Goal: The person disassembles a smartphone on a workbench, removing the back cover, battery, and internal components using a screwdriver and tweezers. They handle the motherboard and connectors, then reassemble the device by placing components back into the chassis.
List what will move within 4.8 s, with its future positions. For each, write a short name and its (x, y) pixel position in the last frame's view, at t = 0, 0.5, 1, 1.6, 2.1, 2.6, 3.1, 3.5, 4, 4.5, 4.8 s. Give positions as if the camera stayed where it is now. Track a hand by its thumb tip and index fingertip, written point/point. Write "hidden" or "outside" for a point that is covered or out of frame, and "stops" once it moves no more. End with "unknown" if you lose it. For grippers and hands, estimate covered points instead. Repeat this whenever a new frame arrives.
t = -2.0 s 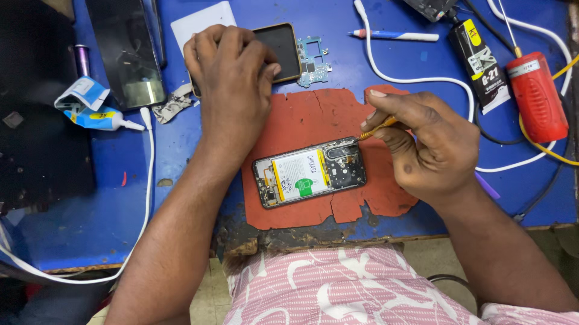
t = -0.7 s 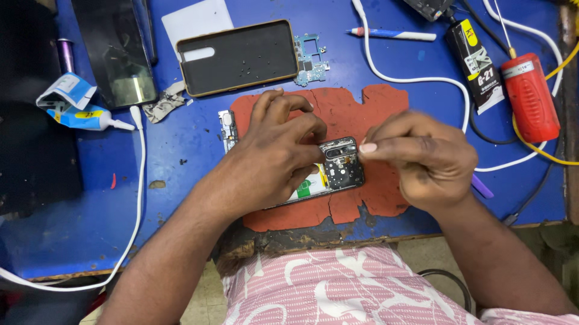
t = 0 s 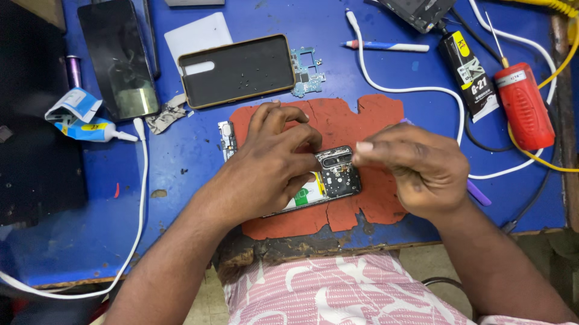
orange precision screwdriver: (358, 158) (358, 158) (384, 143) (368, 145) (356, 147) (358, 147) (370, 145) (380, 143) (392, 152) (395, 149) (403, 142)
left hand: (308, 178)/(313, 171) (320, 172)/(317, 159) (300, 122)/(301, 110) (264, 69)/(257, 61) (289, 108)/(296, 90) (325, 173)/(333, 147) (325, 175)/(329, 149) (324, 174)/(330, 147) (271, 92)/(264, 88) (262, 72)/(258, 67) (237, 61)/(237, 55)
right hand: (374, 157)/(367, 148) (376, 154)/(367, 137) (381, 140)/(378, 118) (369, 148)/(351, 151) (368, 147)/(353, 135) (371, 143)/(354, 133) (366, 138)/(355, 125) (378, 142)/(372, 118) (380, 151)/(388, 127) (391, 145)/(403, 127) (396, 138)/(413, 120)

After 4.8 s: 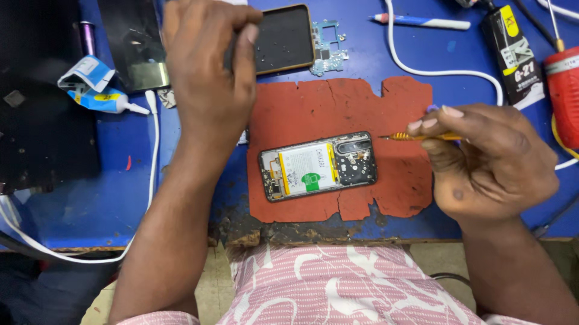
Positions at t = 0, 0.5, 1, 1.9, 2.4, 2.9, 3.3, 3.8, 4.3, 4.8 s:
opened smartphone chassis: (318, 166) (342, 159) (347, 159) (313, 162) (313, 162) (313, 162) (313, 162) (308, 154) (306, 155) (301, 154)
orange precision screwdriver: (430, 136) (435, 125) (435, 126) (437, 126) (436, 124) (435, 123) (448, 117) (470, 137) (424, 147) hidden
camera lens cover bracket: (353, 144) (352, 139) (329, 109) (287, 56) (279, 30) (254, 19) stops
left hand: (250, 33)/(251, 26) (328, 158)/(337, 137) (332, 154)/(344, 130) (279, 50)/(281, 45) (268, 16)/(271, 13) (225, 25)/(235, 16) (307, 174)/(299, 127) (310, 191)/(301, 133) (308, 193)/(297, 131) (309, 190)/(296, 126)
right hand: (421, 131)/(445, 111) (425, 123)/(455, 100) (424, 125)/(455, 99) (426, 123)/(455, 101) (427, 123)/(453, 103) (430, 123)/(458, 100) (447, 121)/(486, 98) (475, 137)/(518, 106) (430, 149)/(455, 129) (404, 168)/(358, 157)

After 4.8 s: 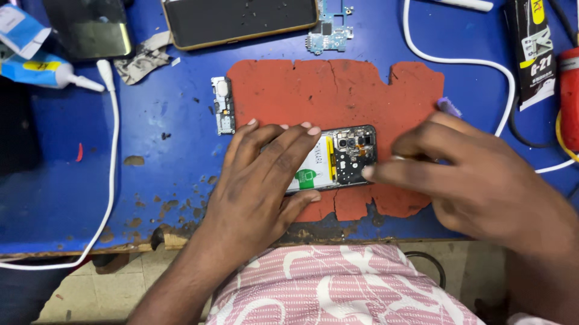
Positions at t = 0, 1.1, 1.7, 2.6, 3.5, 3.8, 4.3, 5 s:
opened smartphone chassis: (315, 161) (309, 172) (318, 167) (324, 160) (330, 162) (318, 131) (339, 151) (344, 158)
orange precision screwdriver: hidden hidden (390, 164) hidden (462, 140) (494, 150) stops
black and silver motherboard cover plate: (355, 163) hidden (374, 162) (439, 145) (444, 113) stops
white and yellow phone battery: (313, 165) (313, 165) (313, 165) (313, 165) (313, 165) (305, 145) (333, 168) (335, 172)
left hand: (319, 200)/(313, 129) (326, 204)/(309, 129) (322, 201)/(312, 126) (322, 197)/(315, 124) (319, 195)/(322, 128) (313, 161)/(296, 133) (347, 175)/(345, 128) (351, 180)/(346, 141)
right hand: (426, 181)/(379, 168) (355, 182)/(338, 176) (408, 180)/(380, 171) (472, 133)/(472, 141) (455, 149)/(465, 125) (455, 148)/(468, 139) (389, 159)/(391, 147) (380, 157)/(388, 148)

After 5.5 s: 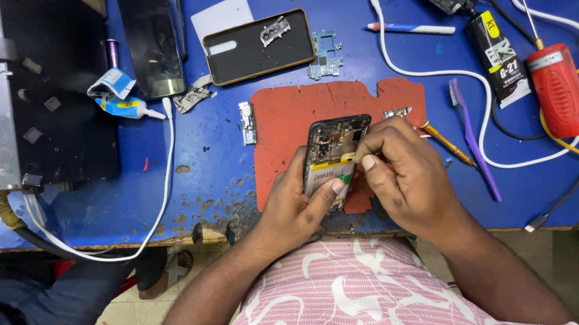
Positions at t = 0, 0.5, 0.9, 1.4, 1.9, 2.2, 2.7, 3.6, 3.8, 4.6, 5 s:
opened smartphone chassis: (334, 163) (334, 162) (331, 163) (334, 164) (331, 172) (333, 172) (333, 171) (329, 172) (329, 171) (303, 149) (280, 153)
white and yellow phone battery: (329, 178) (329, 176) (327, 177) (329, 177) (326, 185) (328, 186) (328, 185) (326, 185) (326, 185) (316, 160) (297, 160)
left hand: (338, 182)/(333, 155) (340, 182)/(333, 156) (337, 181)/(331, 155) (338, 183)/(335, 155) (332, 189)/(332, 148) (335, 190)/(336, 153) (336, 189)/(336, 157) (331, 185)/(332, 149) (332, 183)/(333, 149) (299, 168)/(305, 113) (252, 178)/(274, 115)
right hand: (366, 159)/(364, 157) (352, 165)/(362, 151) (351, 166)/(359, 155) (351, 166)/(363, 156) (354, 173)/(366, 162) (355, 175)/(367, 163) (358, 175)/(361, 169) (364, 174)/(368, 164) (361, 170)/(358, 155) (426, 137)/(429, 126) (496, 133)/(504, 123)

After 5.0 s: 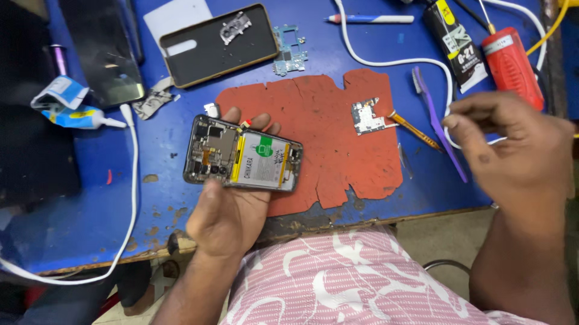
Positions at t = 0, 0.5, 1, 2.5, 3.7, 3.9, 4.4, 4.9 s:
opened smartphone chassis: (243, 154) (267, 165) (268, 169) (280, 165) (293, 171) stops
white and yellow phone battery: (261, 161) (282, 164) (285, 169) stops
thin metal pry tool: (403, 153) (407, 152) (419, 178) (411, 179) hidden hidden hidden hidden
left hand: (213, 184)/(234, 115) (199, 171)/(225, 120) (266, 203)/(230, 133) (274, 200)/(250, 136) (280, 205)/(260, 142) (281, 204)/(259, 143) (280, 204)/(256, 140) (280, 203)/(256, 138)
right hand: (452, 119)/(458, 109) (415, 169)/(417, 153) (429, 192)/(436, 176) (426, 190)/(435, 173) (316, 205)/(302, 189) stops

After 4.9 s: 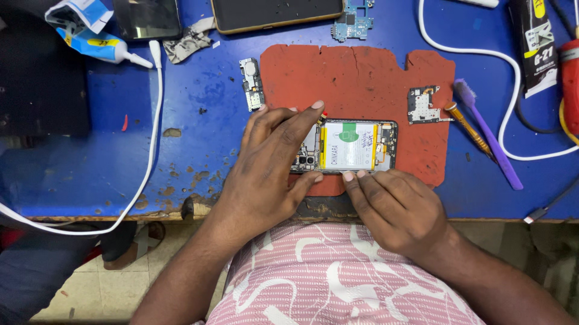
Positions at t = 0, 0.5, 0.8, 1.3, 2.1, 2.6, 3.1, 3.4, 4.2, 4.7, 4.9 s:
white and yellow phone battery: (347, 146) (347, 146) (347, 146) (365, 143) (365, 105) (323, 56) (304, 46) (296, 55) stops
thin metal pry tool: hidden (358, 172) (360, 171) (361, 171) (376, 160) (439, 134) (427, 125) (437, 122) (386, 140) hidden hidden
left hand: (320, 179)/(318, 102) (324, 179)/(333, 107) (336, 178)/(352, 116) (333, 163)/(348, 126) (346, 110)/(344, 97) (310, 60)/(313, 52) (277, 77)/(294, 44) (278, 92)/(295, 59) (332, 186)/(332, 117) (333, 185)/(334, 124) (334, 184)/(336, 125)
right hand: (362, 188)/(349, 172) (365, 199)/(347, 173) (361, 200)/(350, 175) (357, 192)/(351, 172) (385, 178)/(383, 161) (451, 148)/(452, 135) (443, 143)/(444, 128) (442, 139)/(443, 123) (398, 149)/(403, 140) (382, 137)/(387, 127) (380, 139)/(390, 130)

